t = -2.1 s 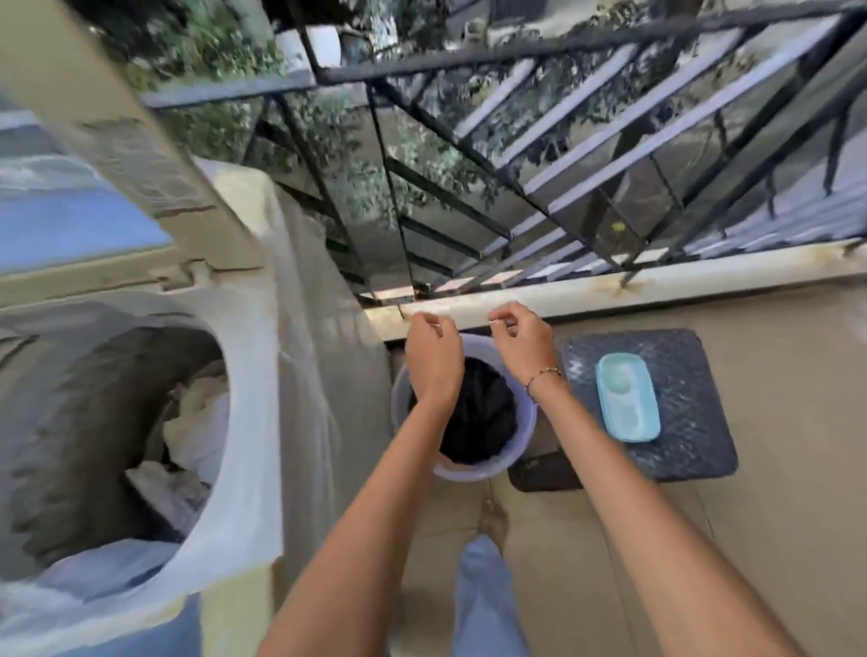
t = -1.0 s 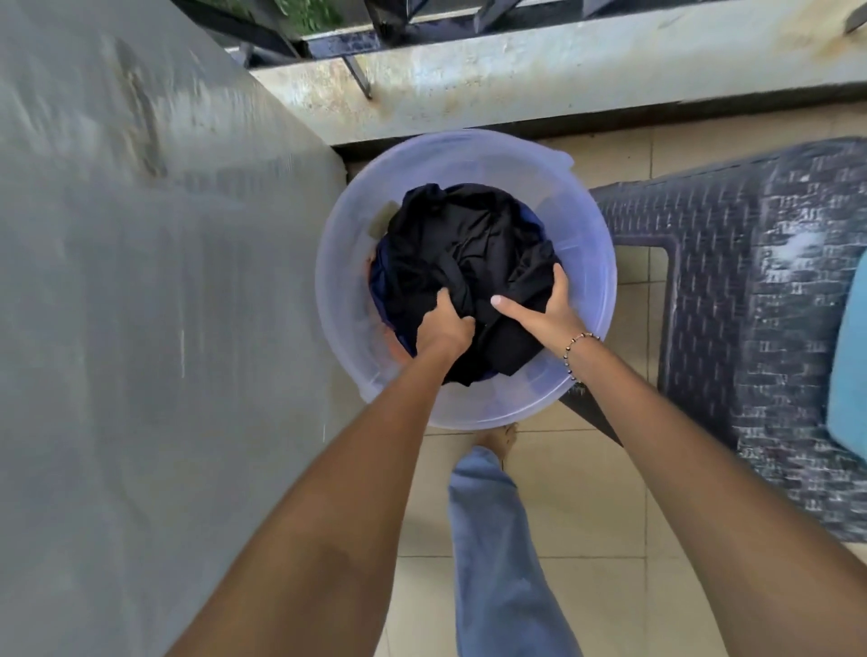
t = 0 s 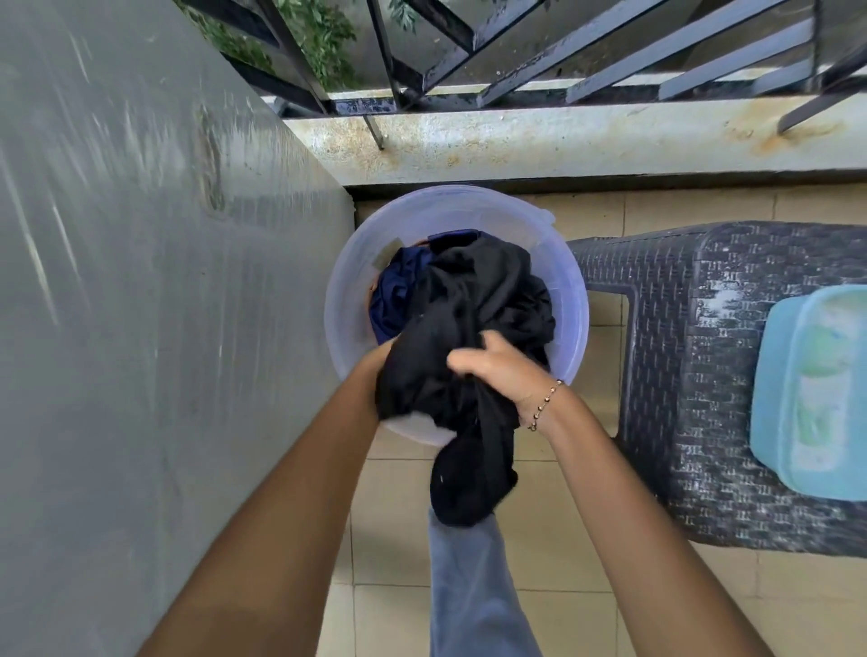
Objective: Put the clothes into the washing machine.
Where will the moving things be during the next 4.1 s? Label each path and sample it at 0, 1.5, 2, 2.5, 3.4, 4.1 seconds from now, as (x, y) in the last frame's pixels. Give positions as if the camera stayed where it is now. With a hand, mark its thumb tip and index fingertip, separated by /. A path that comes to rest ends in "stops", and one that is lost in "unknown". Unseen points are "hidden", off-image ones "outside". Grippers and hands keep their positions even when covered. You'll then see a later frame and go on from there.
black garment: (467, 345) (488, 361) (37, 282) hidden outside outside
left hand: (429, 339)/(446, 344) (497, 240)/(510, 265) unknown
right hand: (442, 361)/(441, 353) (538, 360)/(524, 373) unknown

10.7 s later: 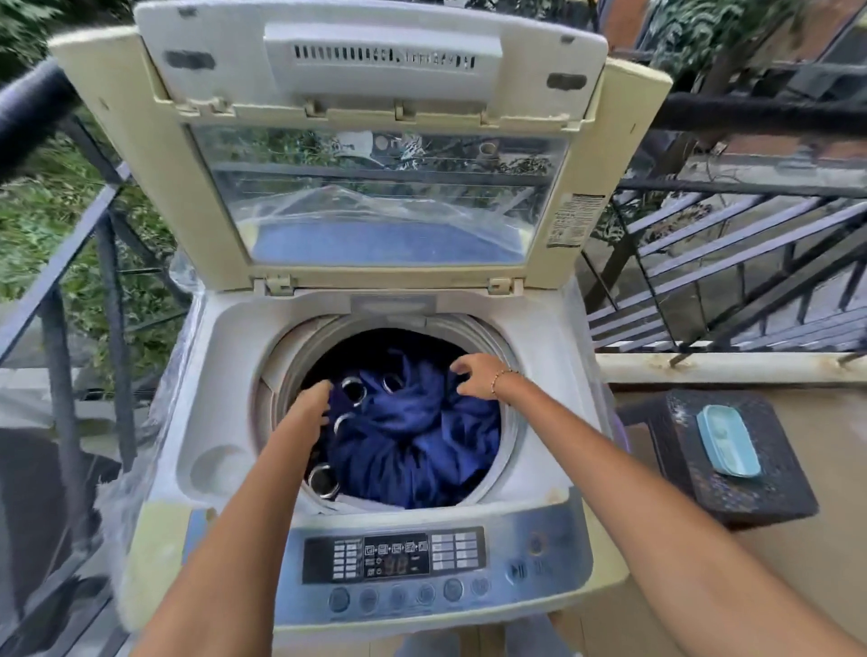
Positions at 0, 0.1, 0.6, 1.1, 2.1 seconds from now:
rust-orange cloth: hidden hidden (579, 456) (579, 456) (548, 449)
left hand: (338, 386)/(342, 390) (346, 382)/(351, 389) (599, 284)/(596, 285) (657, 378)/(647, 373) (537, 448)/(506, 429)
right hand: (463, 391)/(453, 373) (464, 385)/(450, 370) (621, 324)/(607, 321) (676, 394)/(668, 397) (565, 452)/(576, 430)

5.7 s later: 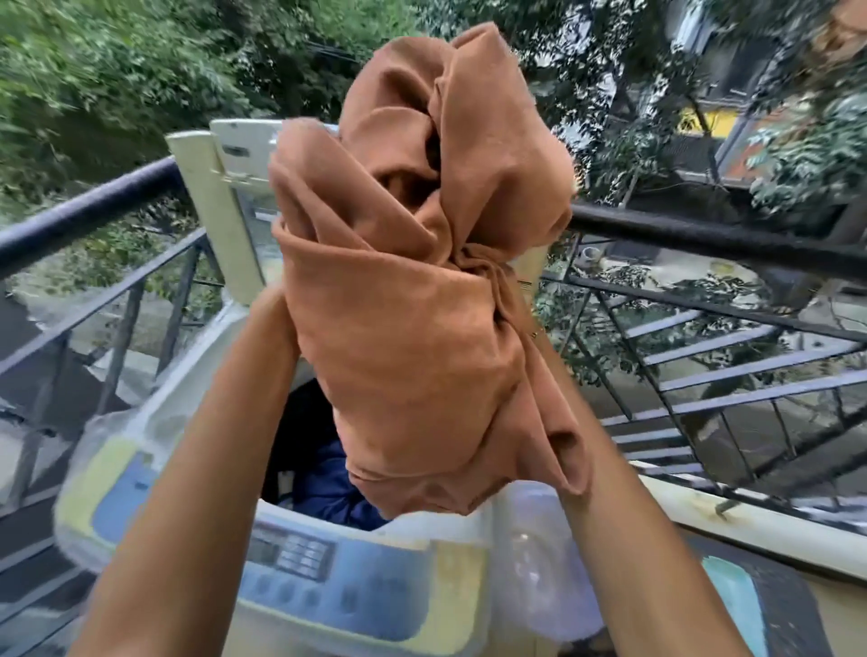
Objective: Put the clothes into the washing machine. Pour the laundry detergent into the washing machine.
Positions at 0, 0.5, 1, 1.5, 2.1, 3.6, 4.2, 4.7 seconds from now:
rust-orange cloth: hidden hidden (344, 437) (345, 465) stops

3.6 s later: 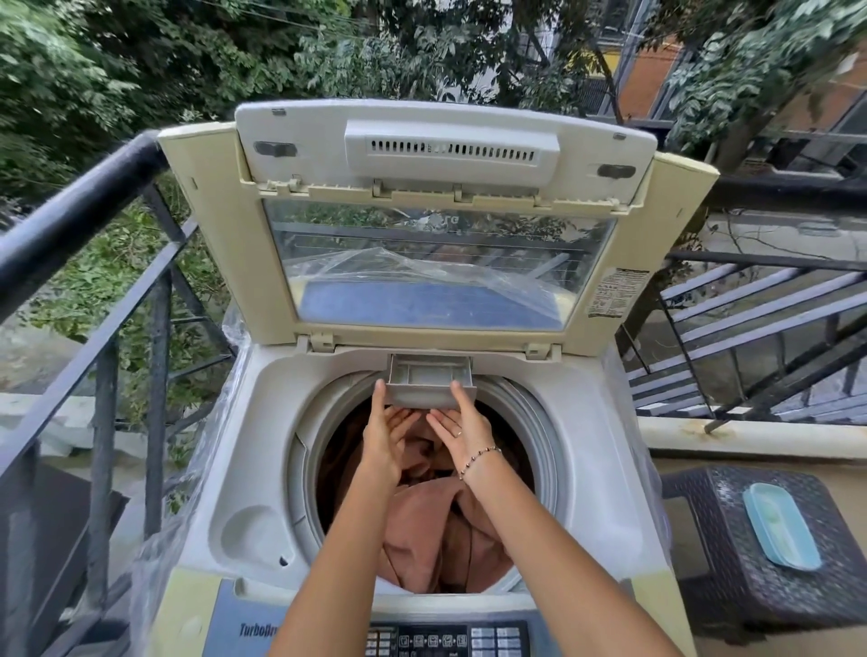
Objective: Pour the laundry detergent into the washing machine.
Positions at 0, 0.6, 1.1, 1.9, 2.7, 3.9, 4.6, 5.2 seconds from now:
light blue detergent tub: (782, 526) (782, 526) (782, 526) (782, 526) (782, 517) (761, 419) (619, 346) (453, 401)
small green scoop: (776, 516) (776, 516) (776, 516) (776, 516) hidden (812, 412) (659, 348) (459, 395)
left hand: (388, 385)/(408, 402) (389, 385)/(403, 404) (397, 382)/(406, 404) (492, 381)/(487, 382) (776, 485)/(774, 469) (828, 412)/(800, 419) (672, 331)/(664, 345) (437, 398)/(458, 407)
right hand: (449, 384)/(443, 395) (444, 391)/(440, 401) (445, 386)/(441, 397) (539, 392)/(543, 382) (835, 510)/(840, 494) (863, 443)/(842, 420) (681, 389)/(696, 390) (492, 443)/(505, 436)

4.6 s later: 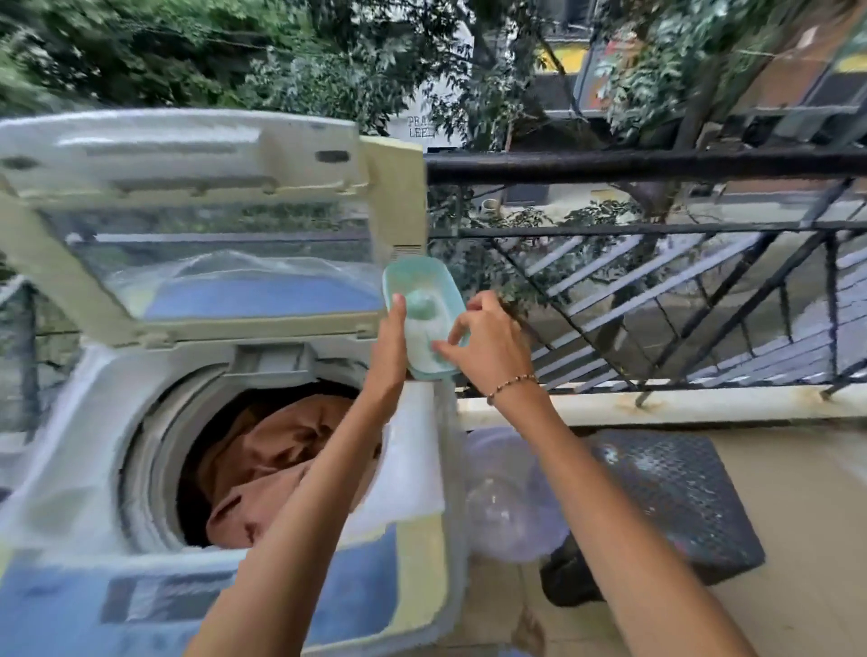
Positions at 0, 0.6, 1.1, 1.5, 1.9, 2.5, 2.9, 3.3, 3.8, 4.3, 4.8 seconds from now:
light blue detergent tub: (425, 316) (254, 384) (215, 401) (206, 385) (192, 381) (193, 382) (187, 393) (177, 393) (181, 392) (194, 392) (200, 393)
small green scoop: (424, 310) (225, 370) (166, 366) (163, 371) (173, 382) (186, 415) (179, 430) (174, 429) (185, 390) (179, 378) (190, 393)
left hand: (408, 292)/(434, 308) (201, 369)/(261, 382) (148, 382)/(213, 387) (142, 367)/(205, 373) (131, 364)/(186, 373) (133, 370)/(169, 388) (138, 379)/(155, 397) (118, 385)/(142, 397) (121, 391)/(153, 401) (161, 384)/(161, 388) (165, 384)/(171, 392)
right hand: (431, 345)/(453, 345) (255, 406)/(277, 400) (202, 376)/(205, 374) (196, 387)/(196, 382) (205, 389)/(209, 386) (216, 395)/(210, 398) (212, 412)/(210, 413) (211, 432)/(204, 432) (226, 390)/(222, 389) (208, 363)/(206, 366) (223, 382)/(218, 385)

